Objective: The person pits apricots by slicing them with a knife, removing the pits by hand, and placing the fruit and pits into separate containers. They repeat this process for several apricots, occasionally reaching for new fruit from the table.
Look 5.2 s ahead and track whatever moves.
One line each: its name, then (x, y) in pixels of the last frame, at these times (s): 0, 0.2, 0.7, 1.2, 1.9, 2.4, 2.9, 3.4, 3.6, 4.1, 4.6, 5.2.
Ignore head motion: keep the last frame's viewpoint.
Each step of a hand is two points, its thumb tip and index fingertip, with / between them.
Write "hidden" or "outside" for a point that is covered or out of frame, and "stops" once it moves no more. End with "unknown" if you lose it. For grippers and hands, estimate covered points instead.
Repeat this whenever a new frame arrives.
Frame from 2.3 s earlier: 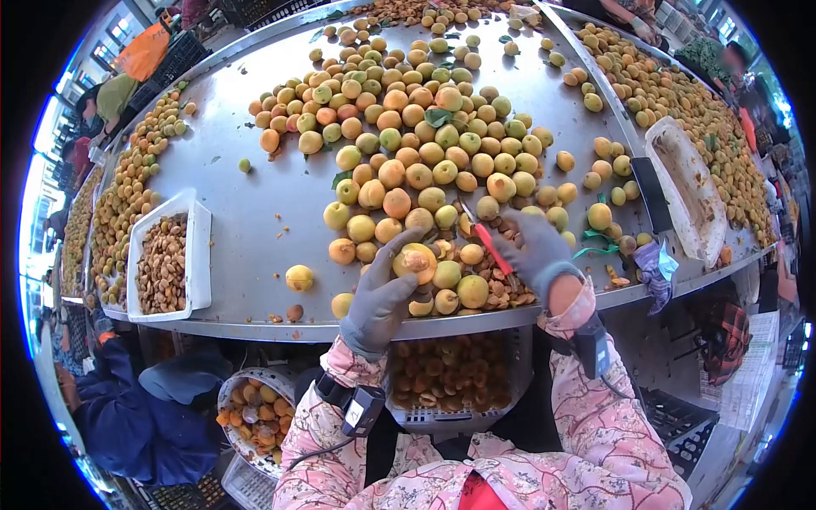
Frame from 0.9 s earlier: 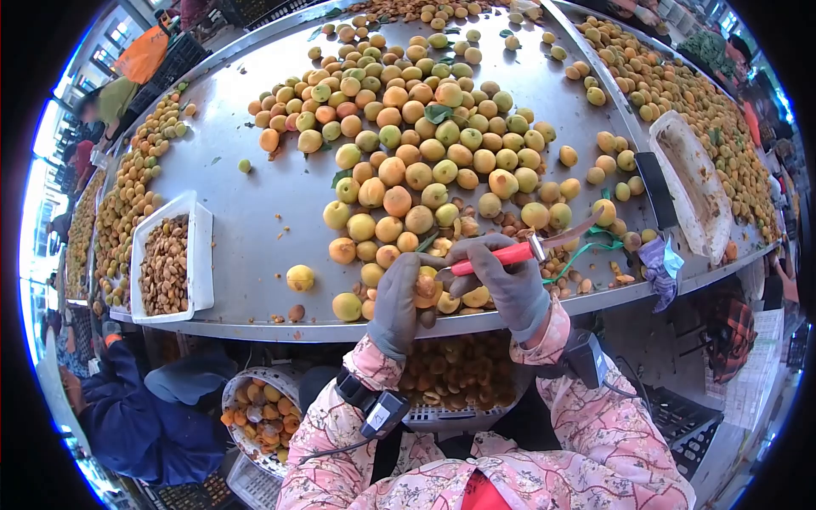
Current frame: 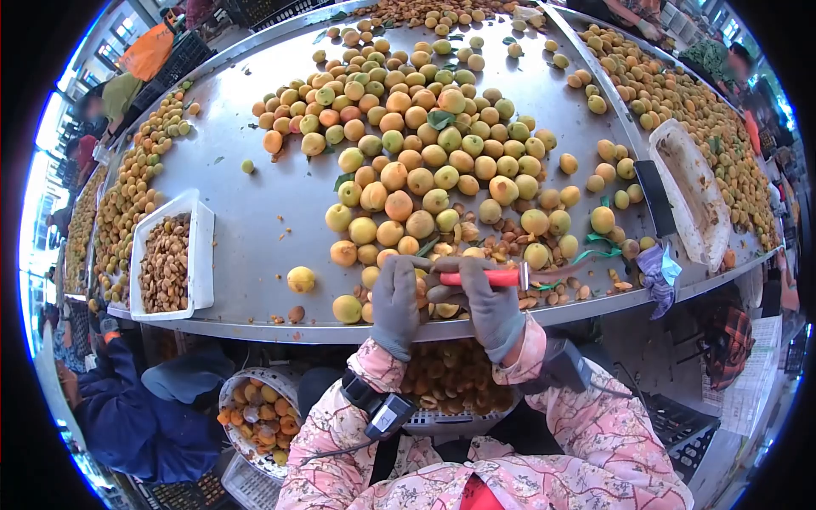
red-handled knife: (518, 277) (520, 271) (512, 286) (517, 279) (501, 309) (523, 290) (515, 280) (514, 310) (532, 291) (515, 315) (523, 283) (508, 320)
large yellow-orange apricot: (420, 286) (421, 284) (419, 287) (421, 277) (414, 282) (424, 278) (418, 301) (429, 279) (437, 278) (432, 280) (428, 300) (426, 284)
left hand: (403, 268)/(412, 263) (413, 271)/(412, 258) (416, 273)/(406, 256) (402, 254)/(420, 248) (405, 267)/(410, 259) (409, 270)/(425, 255) (429, 275)/(439, 285) (408, 257)/(431, 261) (412, 255)/(442, 255) (405, 262)/(435, 261) (427, 259)/(450, 273) (403, 252)/(437, 258)
right hand: (471, 255)/(441, 262) (474, 254)/(450, 257) (455, 270)/(439, 278) (473, 255)/(442, 263) (449, 279)/(434, 280) (474, 264)/(449, 270) (459, 266)/(438, 279) (469, 273)/(443, 274) (484, 263)/(457, 264) (472, 275)/(446, 271) (467, 268)/(442, 279) (466, 279)/(443, 274)

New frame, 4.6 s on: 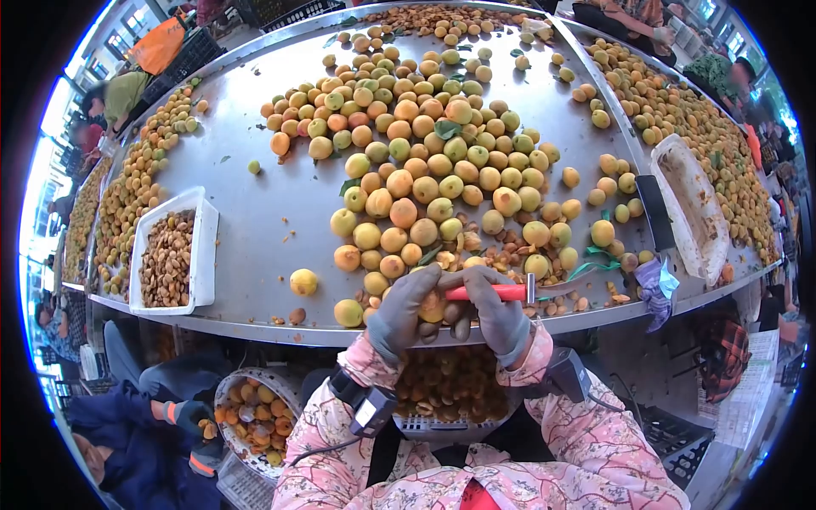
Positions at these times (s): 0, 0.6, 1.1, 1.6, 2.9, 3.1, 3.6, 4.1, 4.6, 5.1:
red-handled knife: (524, 292) (508, 328) (510, 311) (505, 305) (469, 275) (455, 277) (464, 275) (534, 235) (523, 227) (471, 247)
large yellow-orange apricot: (431, 306) (429, 291) (418, 288) (416, 280) (413, 275) (424, 280) (415, 275) (491, 382) hidden hidden
left hand: (431, 267)/(453, 280) (407, 258)/(441, 266) (407, 252)/(441, 269) (399, 256)/(428, 259) (428, 262)/(414, 249) (432, 271)/(426, 254) (392, 256)/(418, 250) (505, 398)/(520, 367) (415, 285)/(430, 279) (433, 289)/(429, 264)
right hand: (470, 277)/(445, 286) (468, 287)/(446, 281) (464, 280)/(435, 276) (458, 276)/(431, 274) (441, 282)/(432, 294) (442, 284)/(433, 303) (448, 293)/(436, 307) (518, 244)/(509, 219) (514, 242)/(516, 225) (462, 265)/(468, 264)

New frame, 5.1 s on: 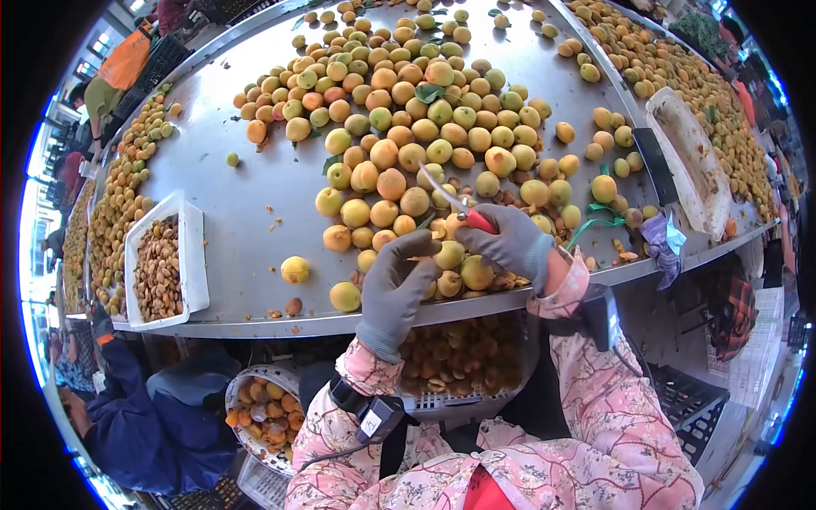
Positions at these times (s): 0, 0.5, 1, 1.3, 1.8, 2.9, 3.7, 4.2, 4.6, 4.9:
red-handled knife: (467, 213) (467, 214) (469, 230) (452, 247) (483, 219) (440, 271) (441, 263) (444, 258) (444, 261) (448, 254)
small orange apricot: (456, 226) (415, 242) (419, 247) (431, 259) (421, 247) (402, 237) (405, 235) (410, 233) (422, 236) (422, 232)
left hand: (430, 263)/(423, 236) (423, 252)/(415, 219) (419, 251)/(424, 228) (431, 258)/(438, 248) (414, 246)/(427, 220) (393, 239)/(409, 221) (398, 236)/(419, 217) (398, 235)/(419, 221) (419, 236)/(437, 228) (415, 229)/(442, 219)
right hand: (459, 234)/(465, 232) (458, 231)/(455, 235) (457, 250)/(460, 249) (448, 271)/(452, 253) (469, 238)/(474, 230) (447, 285)/(432, 239) (443, 277)/(443, 272) (446, 263)/(445, 271) (436, 265)/(434, 260) (446, 266)/(451, 273)

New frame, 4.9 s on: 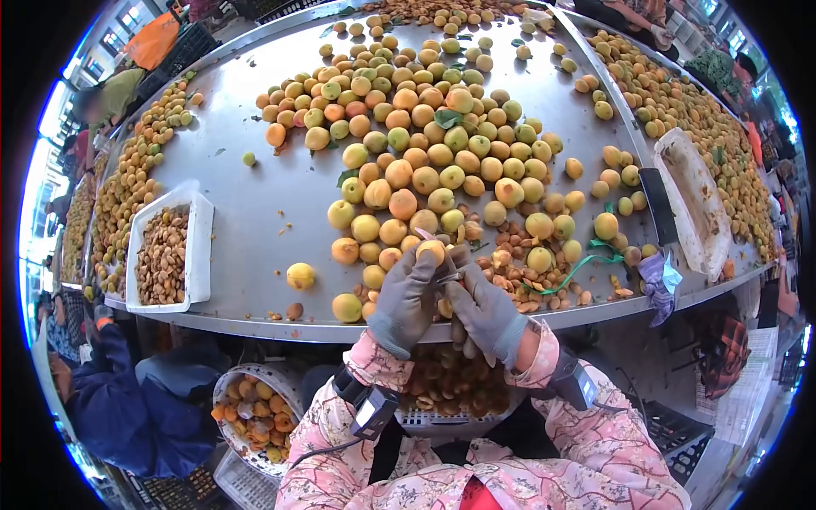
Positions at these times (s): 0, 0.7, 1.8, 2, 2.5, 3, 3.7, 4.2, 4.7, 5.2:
red-handled knife: (453, 277) (457, 277) (474, 296) (477, 298) (489, 292) (466, 356) (566, 261) (522, 269) (513, 267) (521, 282)
small orange apricot: (431, 254) (435, 253) (458, 274) (460, 276) (446, 267) (398, 254) (448, 284) (417, 273) (416, 270) (411, 264)
left hand: (424, 251)/(450, 244) (427, 252)/(442, 244) (464, 278)/(464, 261) (465, 276)/(467, 266) (438, 260)/(467, 253) (387, 245)/(418, 239) (435, 257)/(471, 283) (419, 268)/(416, 267) (402, 243)/(430, 257) (389, 235)/(430, 256)
right hand: (449, 288)/(453, 296) (444, 290)/(453, 291) (464, 309)/(455, 245) (464, 311)/(452, 256) (471, 287)/(466, 254) (458, 355)/(433, 305) (557, 240)/(551, 205) (487, 261)/(471, 261) (492, 248)/(459, 259) (486, 265)/(471, 262)

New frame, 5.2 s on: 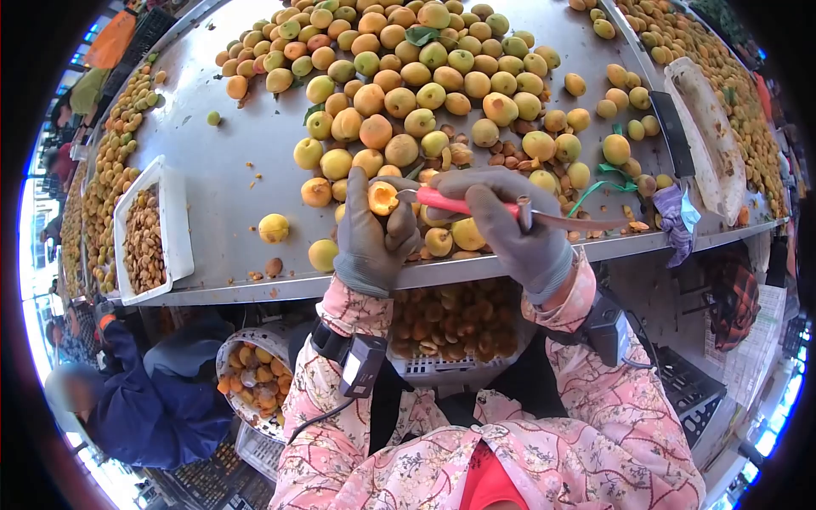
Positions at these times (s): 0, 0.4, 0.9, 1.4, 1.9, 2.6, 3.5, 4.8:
red-handled knife: (518, 212) (497, 227) (500, 231) (496, 264) (542, 193) (544, 173) (651, 218) (589, 343)
small orange apricot: (383, 198) (386, 202) (399, 208) (411, 213) (388, 202) hidden hidden hidden
left hand: (355, 167)/(405, 186) (359, 171)/(397, 194) (375, 171)/(408, 198) (405, 191)/(412, 189) (353, 169)/(411, 188) (495, 342)/(498, 321) (274, 326)/(292, 318) (264, 349)/(286, 350)
right hand: (469, 191)/(451, 188) (450, 211)/(438, 203) (452, 228)/(439, 220) (454, 262)/(438, 256) (507, 169)/(486, 199) (517, 147)/(503, 151) (657, 190)/(628, 188) (600, 318)/(568, 326)

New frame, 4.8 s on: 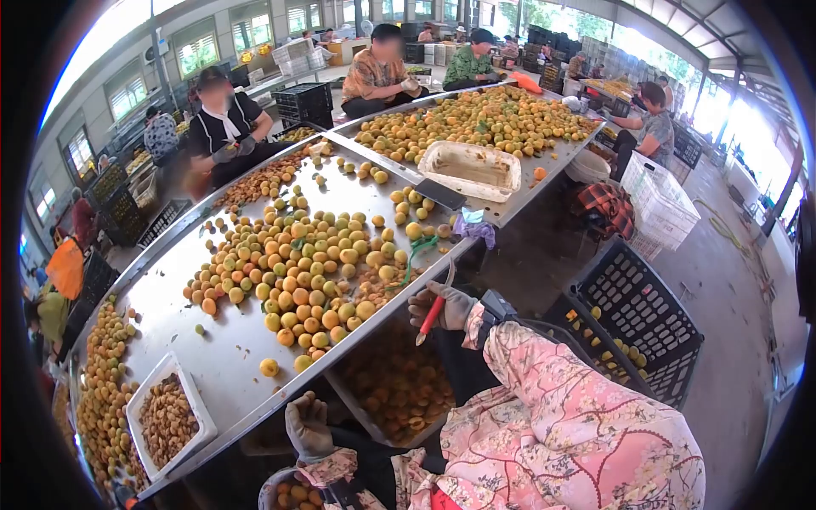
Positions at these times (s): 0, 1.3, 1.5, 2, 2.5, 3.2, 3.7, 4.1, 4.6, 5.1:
red-handled knife: (441, 296) (425, 296) (398, 253) (357, 277) (282, 276) (313, 272) (329, 260) (324, 273) (324, 294) (328, 284)
yellow-green apricot: hidden hidden hidden hidden hidden (299, 283) (306, 285) (315, 289) (315, 304) (314, 285)
left hand: (288, 406)/(301, 400) (299, 390)/(313, 385) (284, 350)/(297, 346) (273, 313)/(284, 306) (278, 297)/(293, 292) (297, 285)/(298, 281) (312, 289)/(302, 278) (318, 290)/(315, 283) (307, 295)/(315, 297) (319, 278)/(308, 283)
right hand: (432, 282)/(422, 297) (411, 281)/(403, 296) (384, 241)/(378, 255) (350, 284)/(352, 282) (281, 284)/(285, 274) (308, 281)/(302, 268) (328, 260)/(326, 267) (320, 273)/(314, 275) (317, 292)/(309, 290) (326, 275)/(311, 285)

